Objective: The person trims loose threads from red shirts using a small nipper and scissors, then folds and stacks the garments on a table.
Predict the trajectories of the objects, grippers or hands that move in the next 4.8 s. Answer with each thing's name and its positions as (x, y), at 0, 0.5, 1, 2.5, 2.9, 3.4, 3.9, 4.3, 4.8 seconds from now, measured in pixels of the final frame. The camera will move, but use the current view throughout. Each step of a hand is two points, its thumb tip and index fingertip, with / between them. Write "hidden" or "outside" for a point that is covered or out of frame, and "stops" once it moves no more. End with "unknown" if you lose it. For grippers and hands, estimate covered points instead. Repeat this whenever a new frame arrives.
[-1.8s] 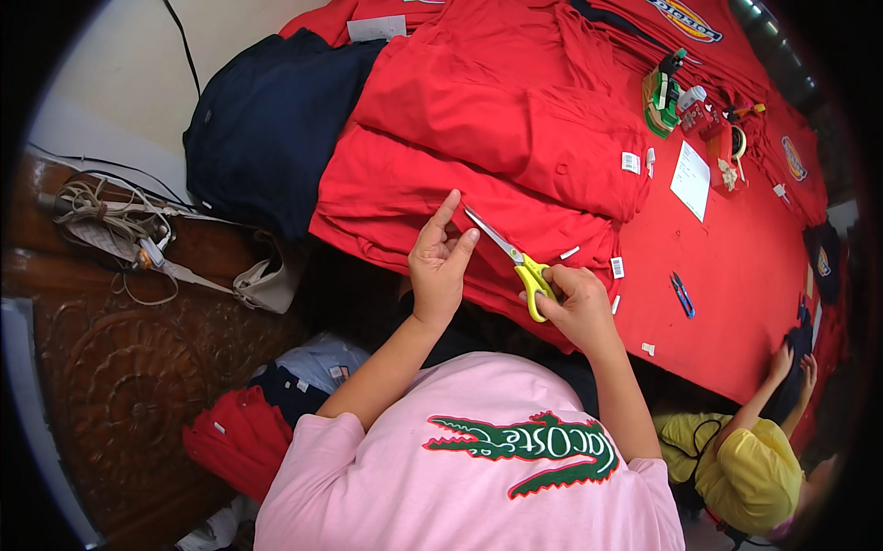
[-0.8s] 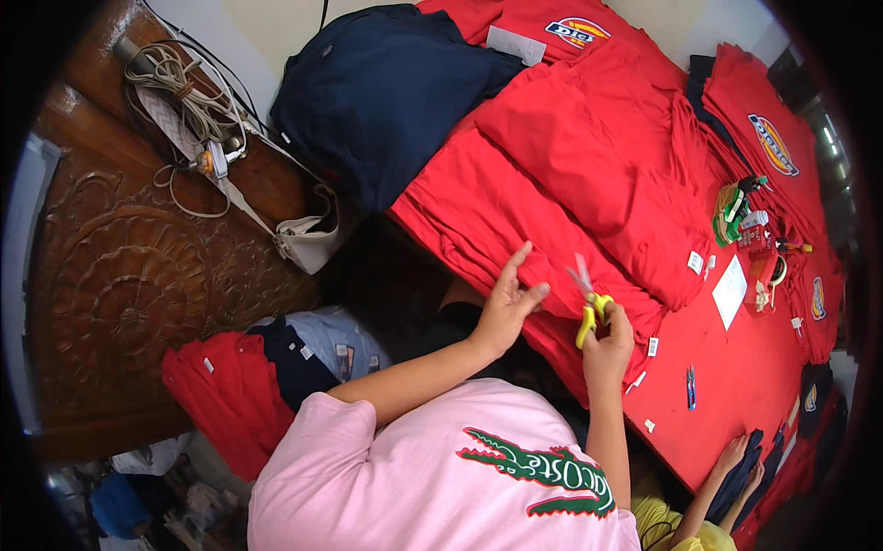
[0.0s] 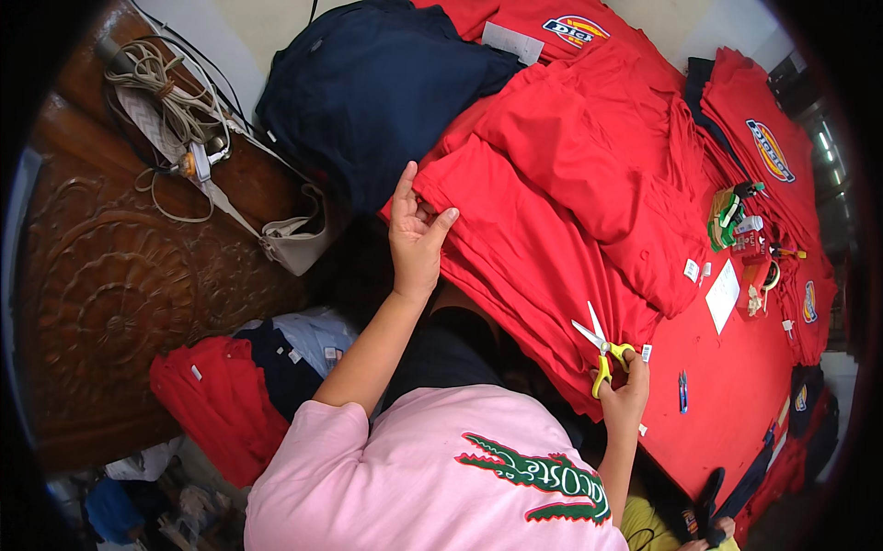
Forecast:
yellow-handled scissors: (604, 347) (609, 342) (507, 242) (654, 324) (668, 348) (654, 363) stops
blue thread nipper: (683, 393) (683, 393) (683, 393) (683, 393) (683, 393) (683, 393) (692, 392) (694, 320) (494, 226)
left hand: (458, 213)/(417, 163) (410, 213)/(413, 209) (399, 207)/(406, 210) (408, 220)/(403, 223) (400, 215)/(395, 227) (405, 220)/(403, 226) (297, 231)/(317, 246) (407, 221)/(409, 206) (451, 215)/(436, 183)
right hand: (606, 376)/(623, 357) (610, 370)/(628, 355) (539, 274)/(544, 253) (659, 356)/(667, 350) (666, 378)/(671, 375) (672, 389)/(677, 383) (691, 391)/(697, 390) (695, 321)/(691, 312) (483, 241)/(494, 236)

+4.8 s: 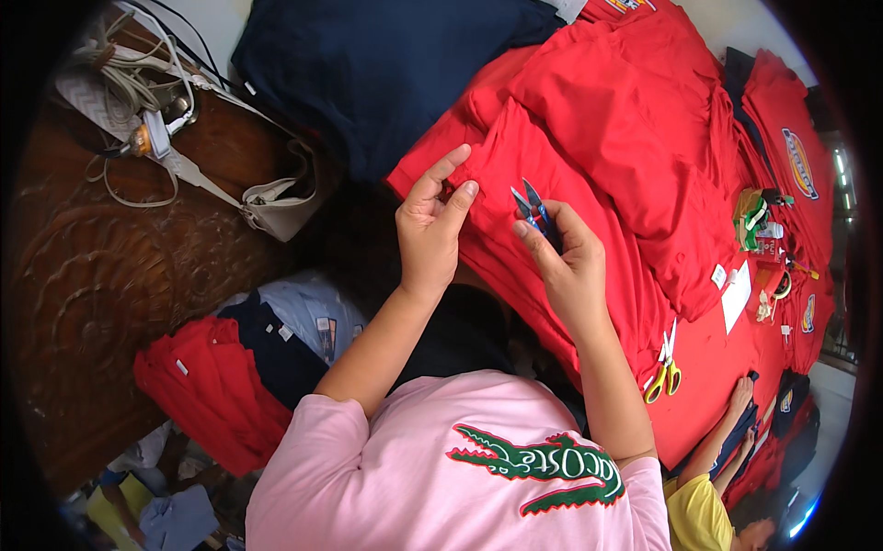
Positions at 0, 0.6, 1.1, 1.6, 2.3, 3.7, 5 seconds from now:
blue thread nipper: (535, 214) (517, 201) (513, 195) (529, 213) (623, 172) (483, 266) (722, 379)
red shirt: (552, 234) (567, 219) (570, 218) (577, 230) (573, 224) (556, 221) (592, 220)
left hand: (479, 191)/(461, 150) (498, 202)/(463, 136) (498, 203)/(465, 139) (484, 191)/(463, 141) (492, 146)/(493, 164) (440, 188)/(431, 177) (375, 82)/(379, 77)
right hand: (518, 227)/(529, 222) (506, 209)/(507, 219) (516, 200)/(509, 218) (493, 230)/(522, 216) (601, 168)/(600, 182) (495, 263)/(476, 233) (705, 367)/(714, 349)

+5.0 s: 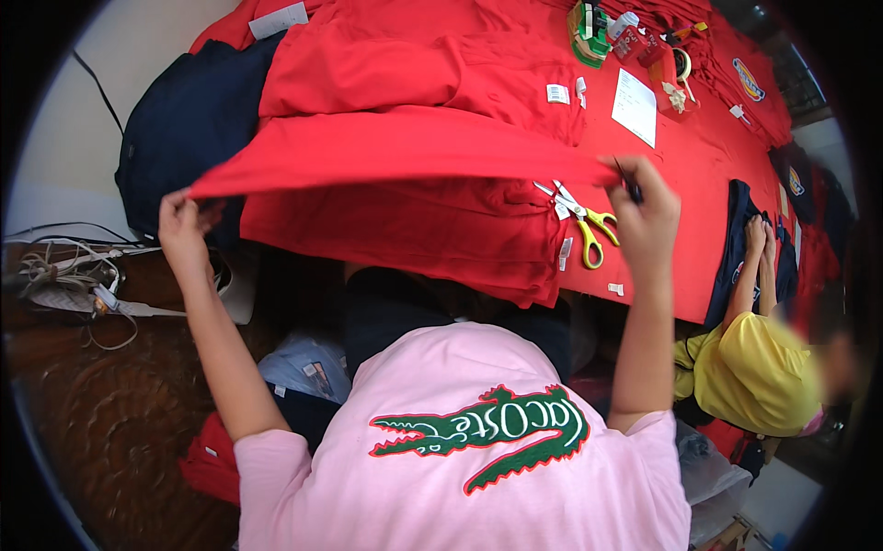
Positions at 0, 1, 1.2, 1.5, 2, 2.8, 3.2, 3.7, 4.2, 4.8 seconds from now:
yellow-handled scissors: (579, 214) (579, 214) (622, 209) (639, 188) (642, 196) (646, 222) (652, 232) (574, 237) (523, 250) (493, 251)
blue thread nipper: (631, 183) (573, 228) (627, 227) (638, 207) (604, 245) (617, 233) stops
red shirt: (414, 149) (400, 89) stops
red shirt: (400, 227) (400, 227) (400, 227) (400, 227) (400, 227) (455, 201) (426, 173) (440, 190) (400, 189) (392, 195)
left hand: (193, 186)/(197, 179) (312, 214)/(275, 195) (257, 238)/(240, 231) (261, 244)/(246, 232) (353, 244)/(350, 225) (438, 228)/(437, 229) (396, 147)/(398, 136) (469, 183)/(451, 127) (452, 219)/(436, 166) (455, 229)/(429, 162)
right hand: (614, 188)/(604, 163) (566, 225)/(567, 215) (617, 220)/(620, 208) (625, 204)/(637, 194) (586, 243)/(595, 230) (632, 249)/(636, 251) (617, 261)/(607, 248) (548, 275)/(560, 261) (520, 289)/(549, 281) (496, 292)/(524, 282)

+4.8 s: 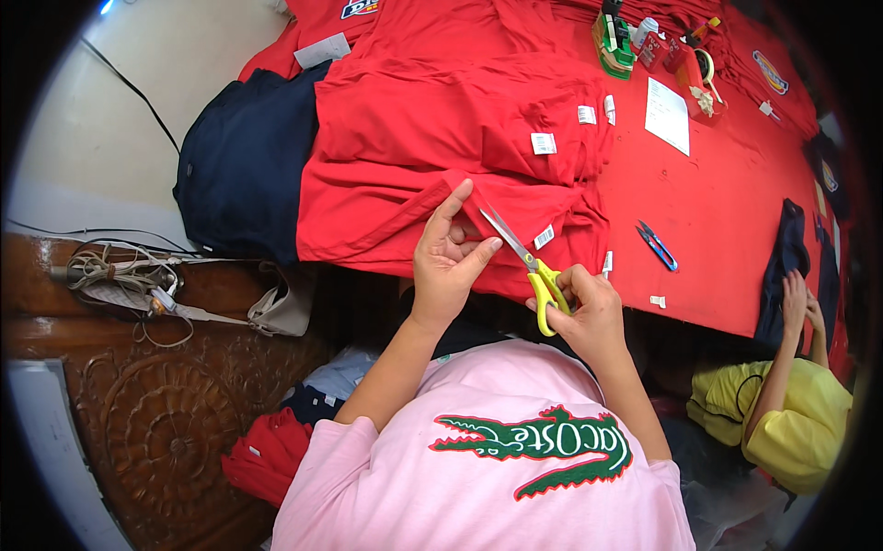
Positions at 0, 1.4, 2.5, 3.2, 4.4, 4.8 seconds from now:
yellow-handled scissors: (531, 264) (545, 277) (651, 250) (621, 250) (684, 199) (683, 197)
red shirt: (435, 214) (438, 217) (458, 222) (474, 223) (477, 212) (481, 218)
left hand: (496, 244)/(469, 183) (504, 249)/(486, 195) (307, 247)/(300, 237) (359, 235)/(295, 211) (434, 124)/(393, 90) (453, 122)/(415, 84)
right hand: (538, 305)/(564, 295) (547, 320)/(576, 307) (619, 284)/(636, 252) (603, 287)/(620, 281) (681, 235)/(695, 223) (680, 235)/(694, 222)

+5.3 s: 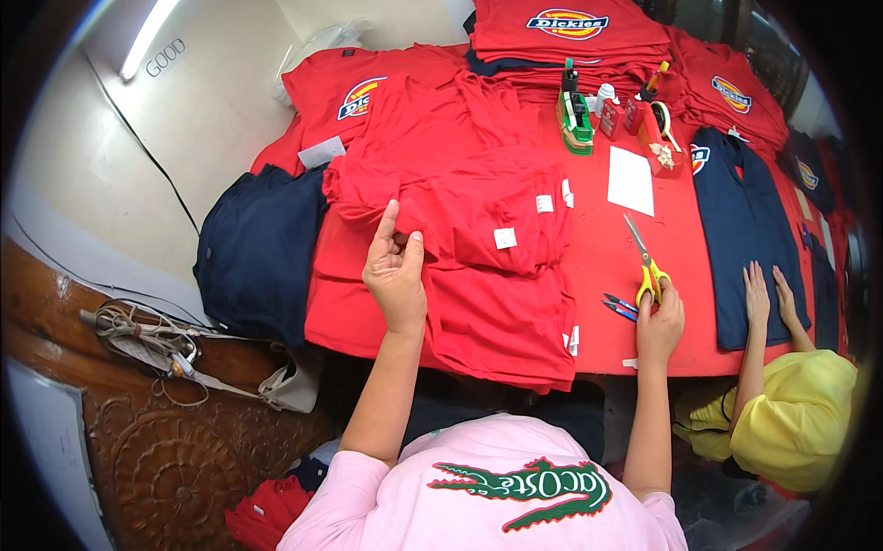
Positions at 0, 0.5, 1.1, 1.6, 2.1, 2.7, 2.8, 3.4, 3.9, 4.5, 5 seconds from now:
yellow-handled scissors: (646, 260) (646, 260) (646, 259) (647, 260) (647, 259) (647, 258) (647, 258) (634, 263) (626, 265) stops
left hand: (418, 233)/(390, 201) (418, 239)/(392, 209) (403, 239)/(382, 216) (401, 244)/(378, 218) (405, 246)/(382, 219) (401, 245)/(375, 218) (400, 245)/(374, 219) (409, 248)/(386, 224) (442, 262)/(434, 256) stops
right hand: (651, 294)/(663, 279) (650, 294)/(662, 279) (650, 294)/(662, 280) (651, 294)/(663, 280) (651, 293)/(663, 279) (652, 293)/(664, 279) (652, 293)/(664, 281) (648, 296)/(657, 283) (655, 270)/(662, 268) (681, 145)/(684, 149) (686, 156)/(696, 145)

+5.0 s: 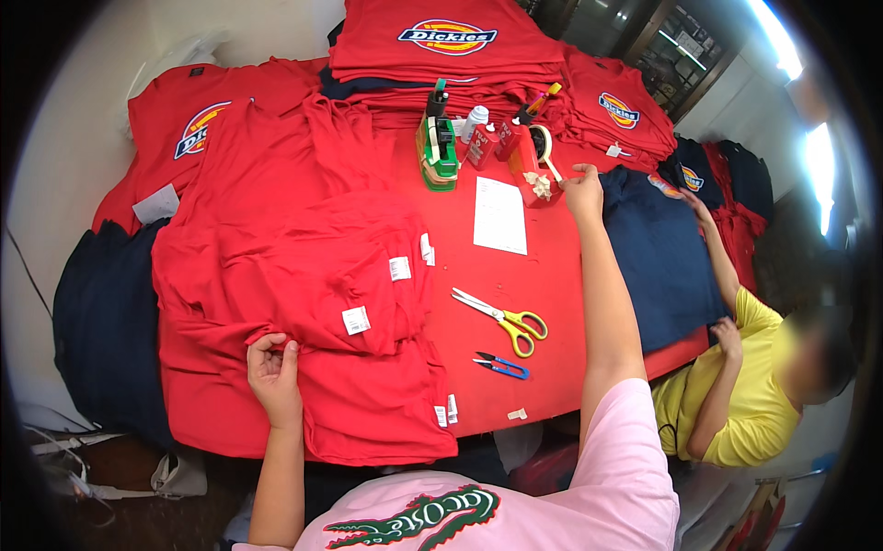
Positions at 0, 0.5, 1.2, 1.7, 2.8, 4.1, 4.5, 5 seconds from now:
red shirt: (331, 386) (333, 386) (334, 387) (335, 388) (264, 409) (295, 393) (257, 261) (278, 307)
small piece of masking tape: (556, 175) (556, 184) (566, 190) (561, 178) (173, 428) hidden hidden hidden
left hand: (291, 345)/(279, 337) (284, 345)/(267, 327) (287, 346)/(271, 326) (288, 343)/(272, 325) (179, 441)/(173, 430) (152, 447)/(159, 440) (64, 294)/(77, 259) (372, 455)/(369, 444)
right hand: (564, 180)/(576, 168) (561, 185)/(572, 181) (566, 189)/(576, 180) (564, 204)/(561, 176) (174, 423)/(155, 397) (449, 445)/(438, 434) (507, 206)/(502, 185) (534, 366)/(538, 354)

